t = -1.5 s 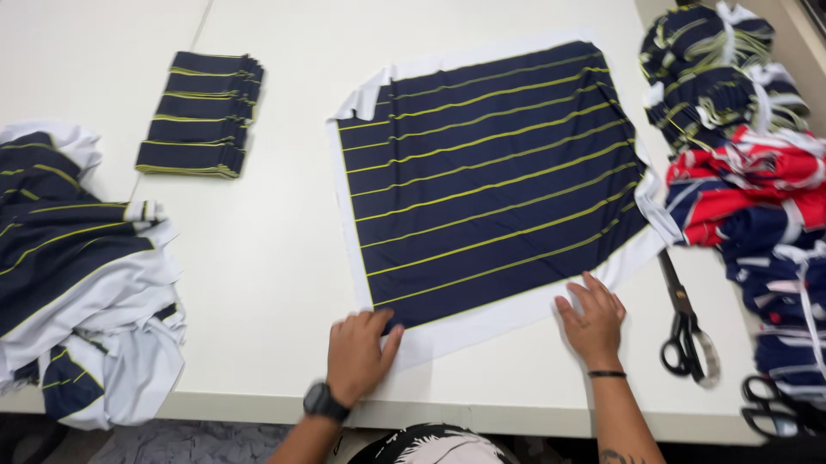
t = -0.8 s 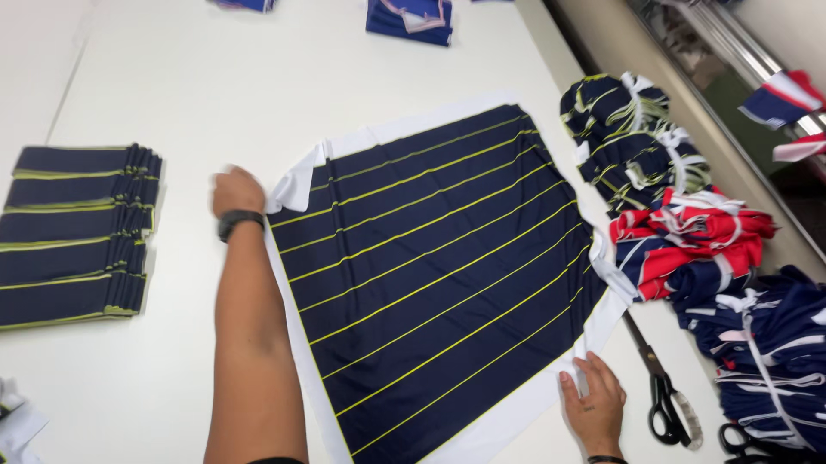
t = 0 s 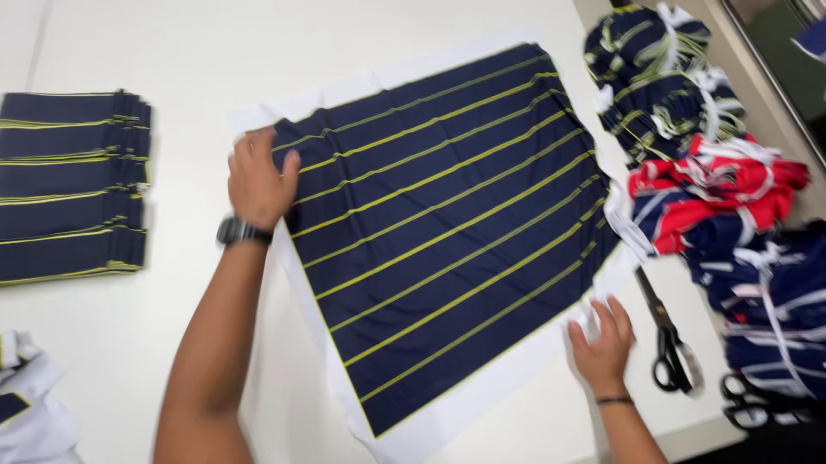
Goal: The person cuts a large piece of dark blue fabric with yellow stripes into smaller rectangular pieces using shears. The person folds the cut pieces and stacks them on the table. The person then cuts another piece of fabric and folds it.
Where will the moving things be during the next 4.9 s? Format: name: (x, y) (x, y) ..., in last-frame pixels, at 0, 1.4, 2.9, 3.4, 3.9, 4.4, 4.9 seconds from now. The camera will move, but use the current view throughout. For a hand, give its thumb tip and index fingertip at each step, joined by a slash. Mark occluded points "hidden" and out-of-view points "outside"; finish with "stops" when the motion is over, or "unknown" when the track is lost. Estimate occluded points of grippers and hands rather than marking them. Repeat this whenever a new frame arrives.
navy yellow-striped fabric panel with white border: (439, 226) (462, 275) (485, 365) stops
large black tailor's shears: (663, 329) (663, 329) (573, 331) (450, 431) outside outside outside
left hand: (295, 164)/(269, 138) (453, 387)/(413, 350) outside/(392, 436) (400, 462)/(370, 434) outside outside outside
right hand: (568, 324)/(591, 302) (598, 296)/(608, 280) (461, 393)/(466, 382) outside outside outside outside

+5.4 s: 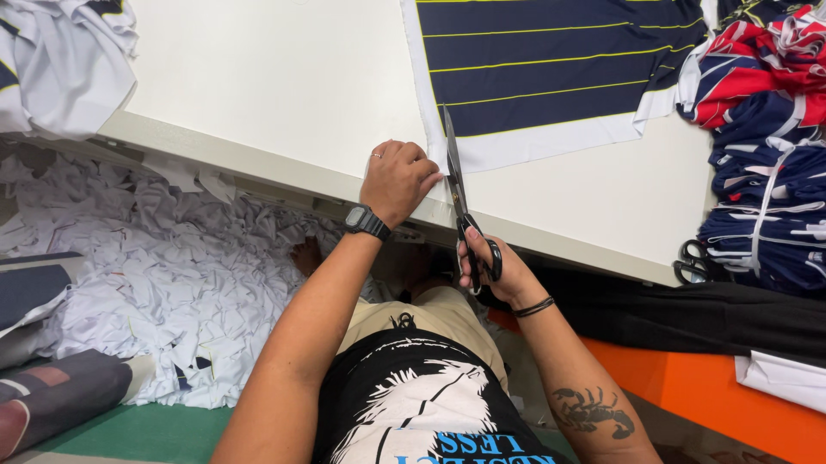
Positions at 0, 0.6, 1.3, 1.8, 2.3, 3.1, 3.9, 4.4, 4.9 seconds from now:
large black tailor's shears: (462, 213) (459, 210) (462, 205) (459, 182) (458, 183) (471, 201) (467, 209) (464, 214) (458, 206)
left hand: (440, 176)/(432, 173) (440, 175)/(432, 173) (430, 147)/(423, 119) (431, 146)/(425, 121) (431, 148)/(424, 123) (439, 164)/(432, 134) (438, 172)/(433, 135) (437, 162)/(428, 133) (428, 166)/(421, 144)
right hand: (471, 228)/(462, 256) (460, 231)/(466, 256) (470, 220)/(468, 246) (467, 195)/(467, 225) (458, 202)/(465, 230) (471, 212)/(471, 245) unknown

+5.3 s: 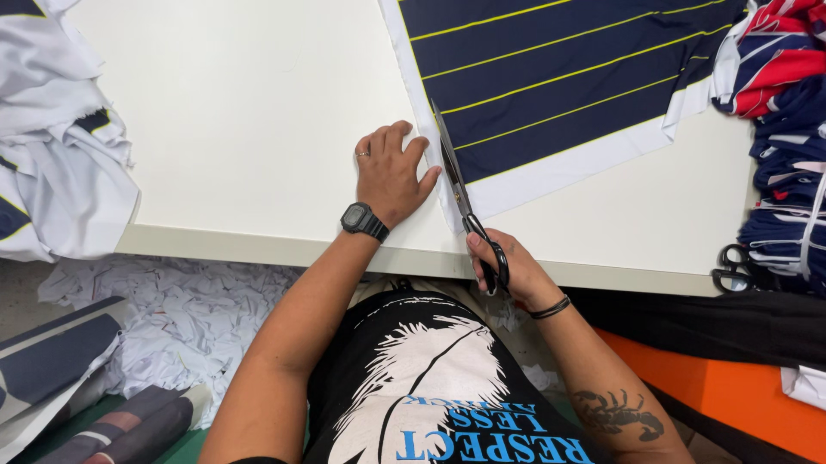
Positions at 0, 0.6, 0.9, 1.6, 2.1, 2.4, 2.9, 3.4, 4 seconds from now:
large black tailor's shears: (466, 213) (465, 201) (461, 187) (458, 190) (452, 164) (449, 162) (448, 134) (443, 125) (436, 104)
left hand: (436, 172)/(424, 146) (438, 173)/(423, 134) (439, 178)/(424, 138) (438, 178)/(422, 140) (438, 178)/(422, 141) (433, 157)/(417, 127) (416, 103)/(407, 80) stops
right hand: (470, 230)/(476, 257) (470, 225)/(473, 252) (465, 209)/(469, 237) (457, 212)/(466, 238) (459, 179)/(463, 211) (452, 178)/(462, 208) (453, 149)/(457, 184) (447, 142)/(455, 176) (435, 117)/(449, 151)

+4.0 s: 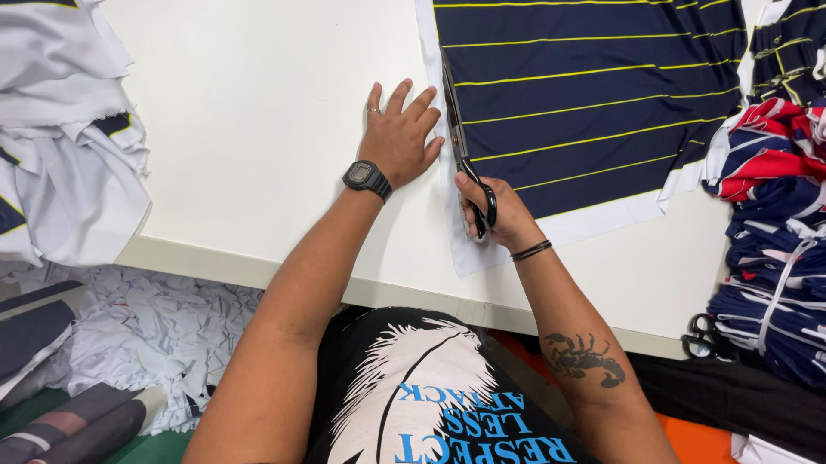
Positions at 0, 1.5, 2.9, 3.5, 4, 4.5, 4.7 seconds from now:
large black tailor's shears: (462, 155) (455, 92) (448, 56) (446, 35) (441, 22) (437, 7) (438, 4)
left hand: (438, 140)/(433, 120) (432, 64)/(426, 41) (423, 37)/(416, 11) (422, 33)/(414, 8) (421, 31)/(412, 7) (419, 23)/outside outside
right hand: (460, 169)/(465, 201) (458, 106)/(459, 146) (453, 61)/(452, 109) (455, 39)/(451, 90) (445, 27)/(447, 75) (438, 12)/(445, 59) (446, 10)/(447, 62)

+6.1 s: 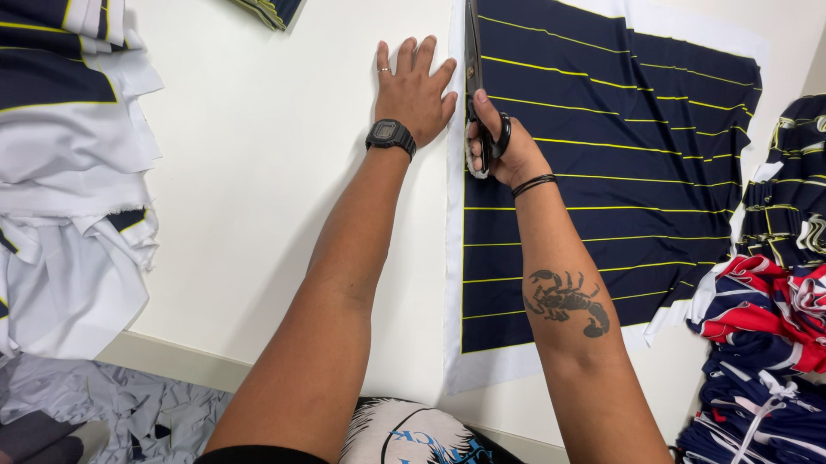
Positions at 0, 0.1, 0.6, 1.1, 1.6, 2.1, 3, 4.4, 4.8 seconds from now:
navy yellow-striped fabric panel with white border: (607, 180) (607, 180) (607, 180) (607, 180) (607, 180) (607, 180) (607, 180) (499, 229) (462, 220)
large black tailor's shears: (476, 84) (478, 72) (476, 55) (474, 25) (489, 71) (574, 362) (564, 446) (559, 263) (474, 192)
narrow white fabric strip: (454, 193) (454, 193) (454, 193) (454, 193) (449, 173) (397, 210) (85, 329) hidden hidden
left hand: (451, 96)/(449, 62) (452, 96)/(450, 62) (452, 96)/(450, 64) (451, 91)/(449, 58) (440, 98)/(441, 80) (401, 308)/(389, 265) (121, 379)/(103, 366) (297, 297)/(300, 294) (477, 445)/(503, 421)
right hand: (479, 87)/(474, 131) (486, 76)/(475, 125) (482, 55)/(475, 103) (482, 24)/(477, 73) (496, 93)/(487, 128) (535, 390)/(531, 396) outside (518, 298)/(546, 295) (473, 265)/(501, 249)

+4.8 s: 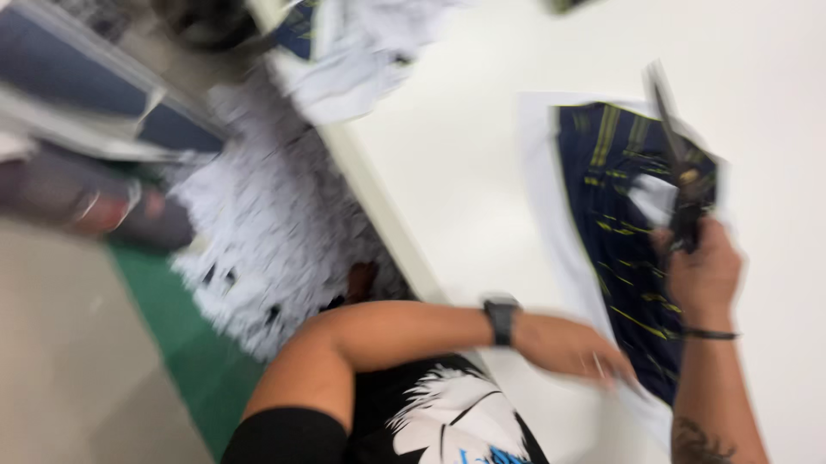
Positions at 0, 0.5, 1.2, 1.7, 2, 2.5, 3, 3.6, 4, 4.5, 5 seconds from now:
navy yellow-striped fabric panel with white border: (619, 232) (632, 280) (681, 243) (818, 254) (742, 280) (767, 287) (701, 308) (727, 346) (682, 309) (700, 303) (664, 319)
large black tailor's shears: (684, 174) (658, 417) outside outside outside (706, 372) (656, 423) (546, 462) outside outside outside
left hand: (594, 377)/(622, 375) (536, 184)/(540, 172) outside (650, 104)/(666, 86) (592, 284)/(614, 263) (552, 323)/(575, 299) (515, 361)/(533, 343) (526, 412)/(555, 392) outside/(670, 449) outside/(706, 451) outside
right hand: (650, 235)/(680, 233) (636, 455)/(667, 452) outside outside outside (671, 396)/(702, 408) (622, 440)/(652, 460) outside outside outside outside

